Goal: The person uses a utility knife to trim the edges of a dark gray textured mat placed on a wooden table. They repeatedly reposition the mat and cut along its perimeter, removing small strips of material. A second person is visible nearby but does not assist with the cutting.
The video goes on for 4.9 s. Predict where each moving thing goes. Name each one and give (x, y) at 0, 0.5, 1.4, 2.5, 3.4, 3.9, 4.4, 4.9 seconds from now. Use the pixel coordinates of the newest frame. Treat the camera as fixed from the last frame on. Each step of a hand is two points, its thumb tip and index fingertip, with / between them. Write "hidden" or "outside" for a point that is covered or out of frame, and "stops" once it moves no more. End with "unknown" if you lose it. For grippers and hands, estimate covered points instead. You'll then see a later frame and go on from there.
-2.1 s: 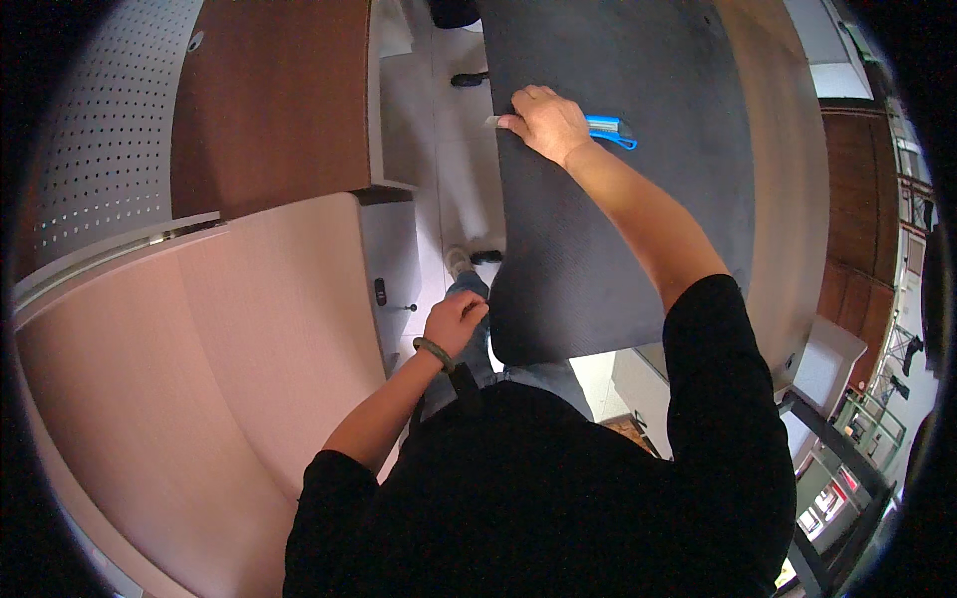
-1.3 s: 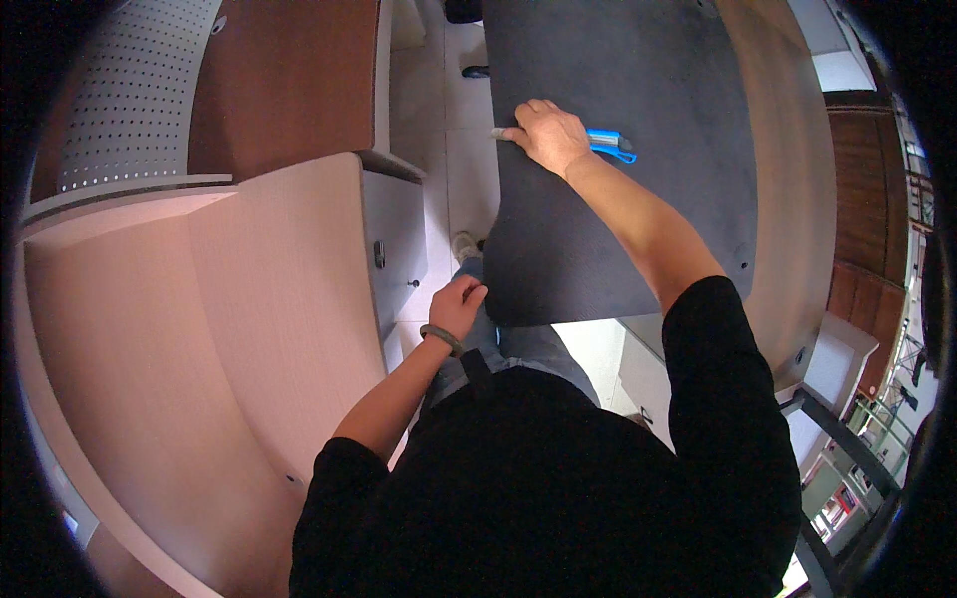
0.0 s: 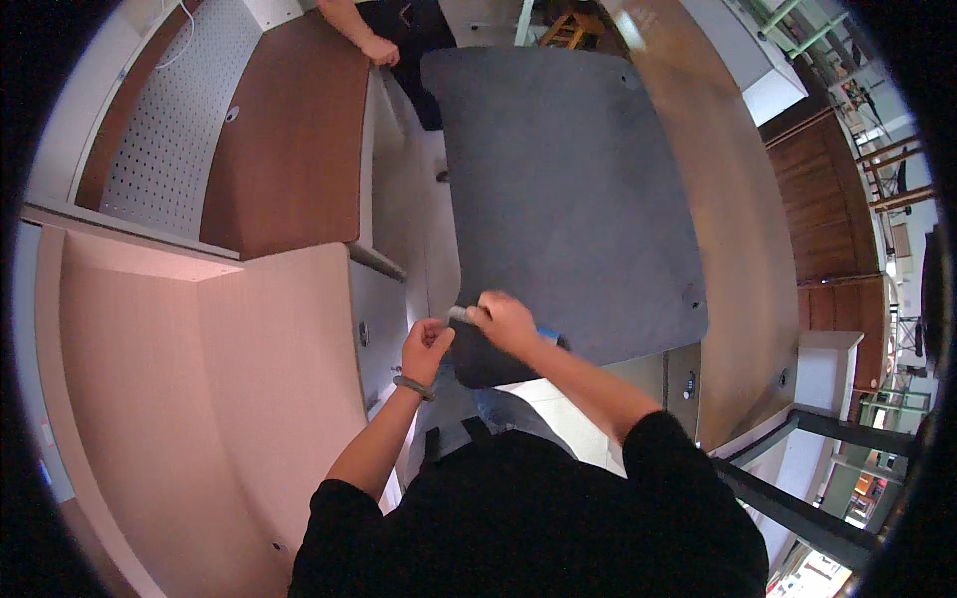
blue utility knife: (516, 324) (497, 306) (519, 239) (524, 279) (520, 325) (518, 322) (521, 342) (518, 336)
left hand: (452, 333)/(443, 327) (423, 277)/(432, 292) (456, 315)/(451, 309) (449, 347)/(442, 349) (447, 347)/(443, 354) (441, 356)/(442, 362) (425, 356)/(429, 364) (420, 349)/(425, 356)
right hand: (470, 308)/(485, 308) (498, 312)/(505, 314) (457, 221)/(474, 220) (461, 270)/(473, 260) (457, 309)/(470, 303) (455, 315)/(465, 306) (461, 355)/(470, 344) (457, 330)/(468, 324)

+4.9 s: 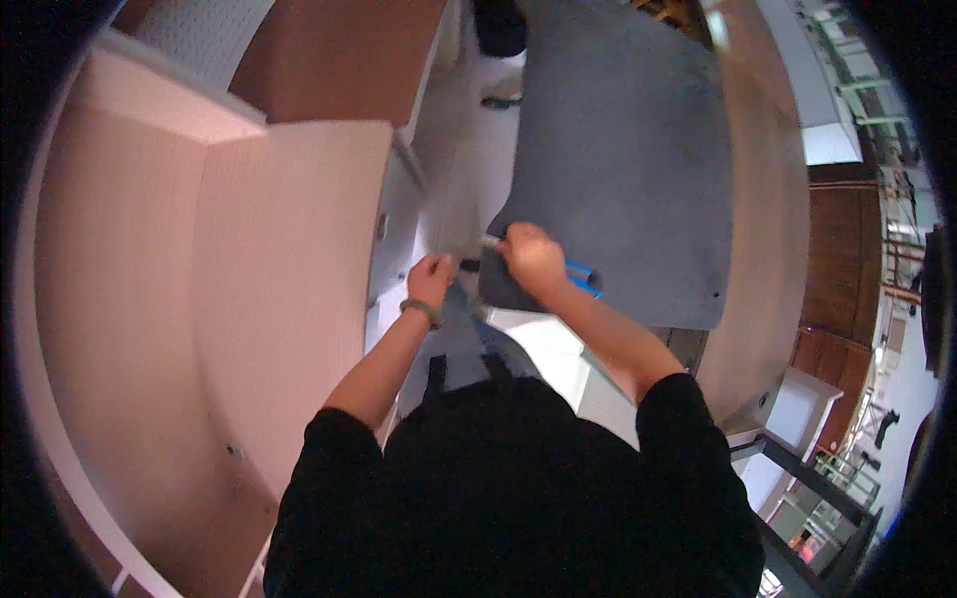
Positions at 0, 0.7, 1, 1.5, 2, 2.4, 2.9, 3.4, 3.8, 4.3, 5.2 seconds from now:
blue utility knife: (565, 271) (546, 283) (563, 272) (562, 274) (547, 295) (573, 324) (536, 321) (539, 332) (532, 337) (557, 289) (610, 282)
left hand: (446, 261)/(448, 270) (434, 284)/(437, 294) (449, 277)/(451, 288) (448, 275)/(451, 286) (450, 286)/(451, 295) (477, 277)/(470, 282) (483, 277)/(472, 277) (506, 293)/(502, 290) (477, 287)/(479, 302) (498, 242)/(494, 249) (559, 221)/(541, 233)
right hand: (499, 248)/(513, 244) (482, 281)/(494, 273) (496, 254)/(510, 244) (492, 261)/(505, 253) (485, 305)/(494, 294) (507, 327)/(518, 317) (520, 303)/(529, 305) (512, 304)/(516, 302) (503, 318)/(506, 311) (551, 284)/(555, 284) (606, 273)/(610, 273)

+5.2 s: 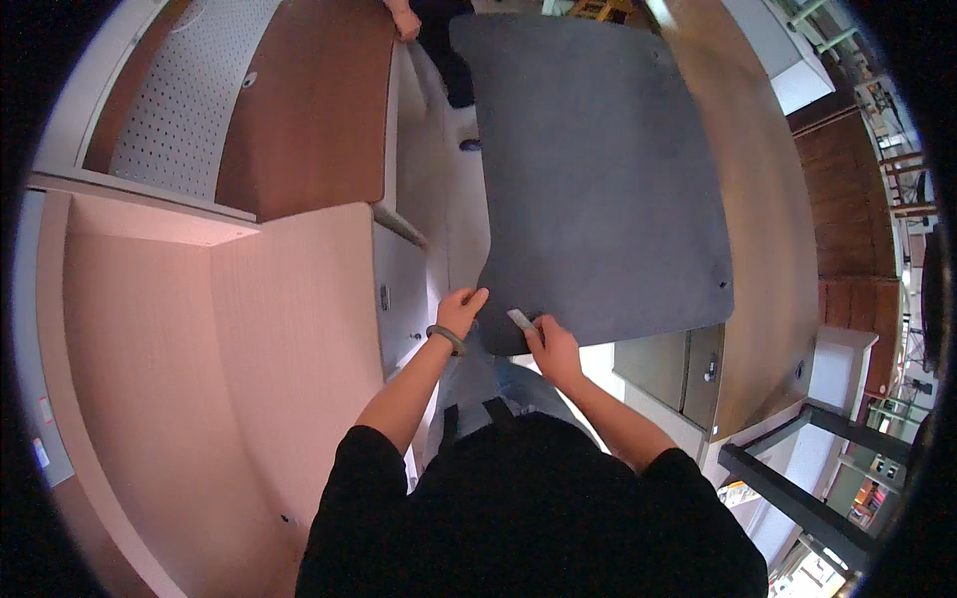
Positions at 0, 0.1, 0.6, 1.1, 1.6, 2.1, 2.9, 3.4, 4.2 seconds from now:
blue utility knife: (535, 332) (541, 336) (539, 332) (552, 335) (603, 361) (609, 355) (614, 366) (617, 360) (600, 359)
tabletop covered with dark gray mat: (595, 172) (595, 172) (595, 172) (561, 170) (608, 197) (604, 179) (602, 182) (605, 172) (592, 160)
left hand: (487, 290)/(480, 300) (486, 272)/(480, 284) (491, 238)/(478, 249) (450, 210)/(449, 218) (480, 234)/(470, 243) (504, 197)/(471, 197) (503, 219)/(477, 212) (513, 202)/(501, 206) (506, 204)/(483, 223)
right hand: (529, 326)/(537, 323) (534, 332)/(543, 330) (531, 329)/(540, 334) (534, 321)/(552, 326) (624, 325)/(621, 335) (628, 315)/(627, 324) (630, 334)/(630, 342) (635, 324)/(636, 332) (631, 319)/(623, 332)

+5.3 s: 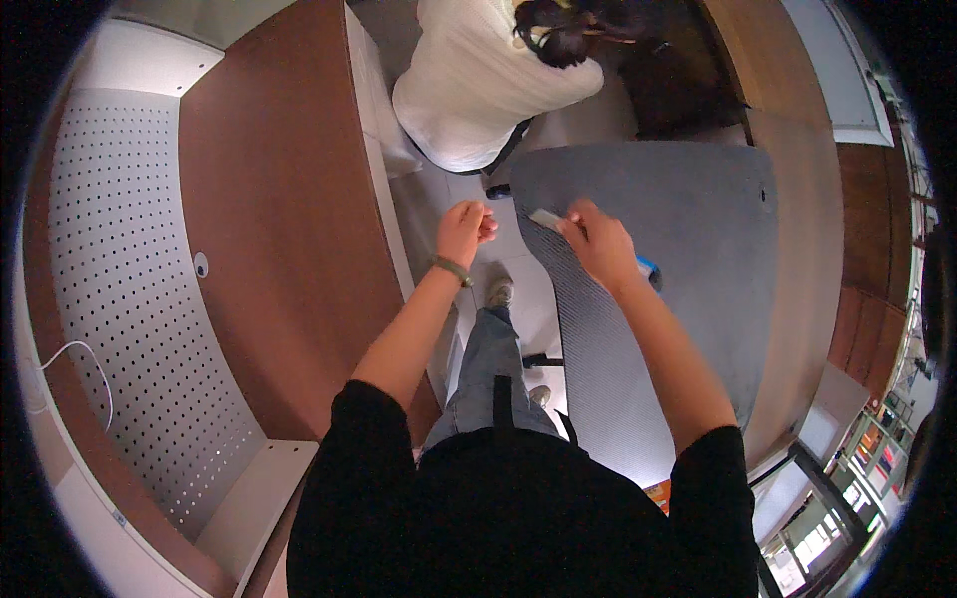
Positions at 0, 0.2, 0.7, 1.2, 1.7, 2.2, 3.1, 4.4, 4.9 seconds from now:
blue utility knife: (598, 245) (590, 204) (593, 179) (594, 193) (597, 189) (594, 192) (594, 179) (587, 181) (587, 185)
left hand: (480, 199)/(489, 211) (467, 219)/(471, 218) (504, 179)/(493, 182) (503, 200)/(493, 206) (504, 184)/(493, 192) (503, 194)/(492, 200) (502, 183)/(493, 189) stops
right hand: (564, 224)/(574, 221) (534, 180)/(544, 175) (522, 178)/(528, 166) (523, 199)/(529, 186) (522, 183)/(533, 173) (519, 195)/(529, 180) (522, 177)/(533, 166) (514, 177)/(527, 164) (514, 179)/(528, 171)

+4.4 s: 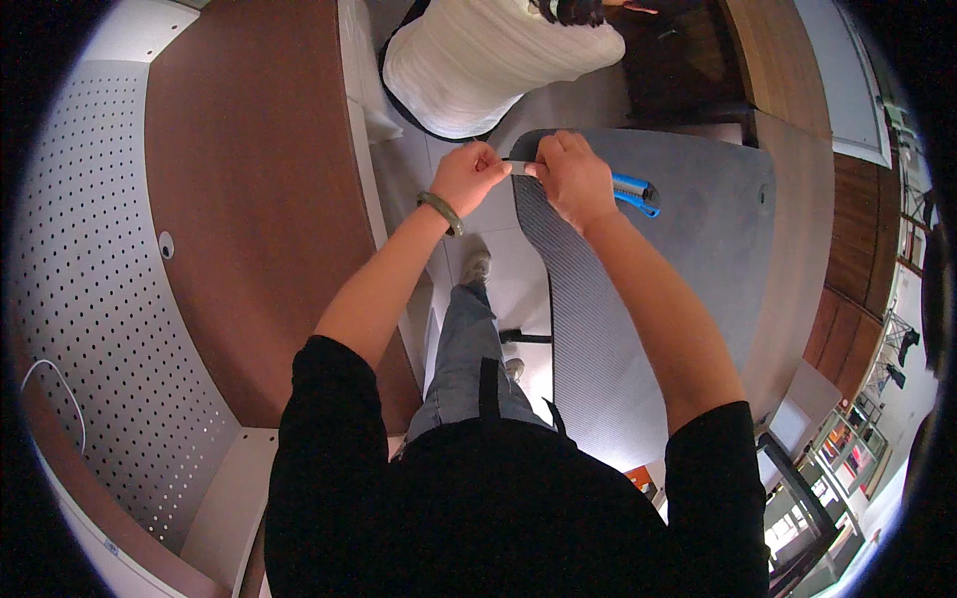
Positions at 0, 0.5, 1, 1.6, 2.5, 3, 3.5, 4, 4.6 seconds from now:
blue utility knife: (610, 184) (611, 189) (617, 197) (638, 155) (623, 192) (631, 217) (618, 302) (619, 269) (628, 265)
left hand: (510, 166)/(494, 173) (509, 172)/(495, 177) (516, 192)/(502, 194) (536, 136)/(522, 141) (520, 185)/(504, 189) (534, 230)/(517, 229) (535, 280)/(516, 277) (556, 179)/(532, 188) (553, 163)/(529, 124)
right hand: (530, 169)/(546, 157) (530, 172)/(547, 166) (538, 189)/(554, 180) (562, 132)/(577, 127) (541, 179)/(559, 173) (556, 223)/(570, 211) (564, 279)/(569, 277) (619, 260)/(618, 266) (627, 256)/(628, 263)

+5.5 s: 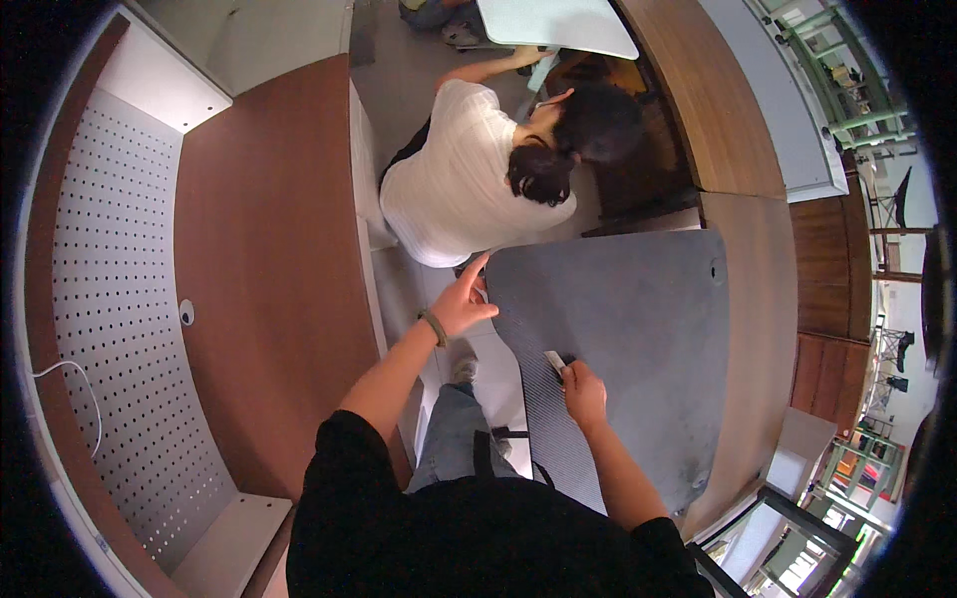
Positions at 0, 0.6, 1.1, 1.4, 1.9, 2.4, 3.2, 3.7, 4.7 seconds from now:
blue utility knife: (565, 374) (545, 392) (559, 376) (560, 377) (557, 346) (559, 281) (567, 305) (563, 310) (568, 396)
left hand: (493, 311)/(485, 258) (473, 329)/(458, 279) (488, 321)/(470, 258) (478, 280)/(477, 275) (496, 340)/(492, 335) (476, 369)/(473, 369) (483, 374)/(479, 373) (481, 375)/(476, 374) (488, 308)/(478, 306)
right hand: (564, 369)/(571, 376) (545, 387)/(551, 392) (562, 371)/(566, 377) (564, 373)/(566, 377) (551, 341)/(556, 338) (495, 278)/(495, 266) (506, 303)/(504, 295) (502, 308)/(500, 300) (546, 386)/(550, 380)

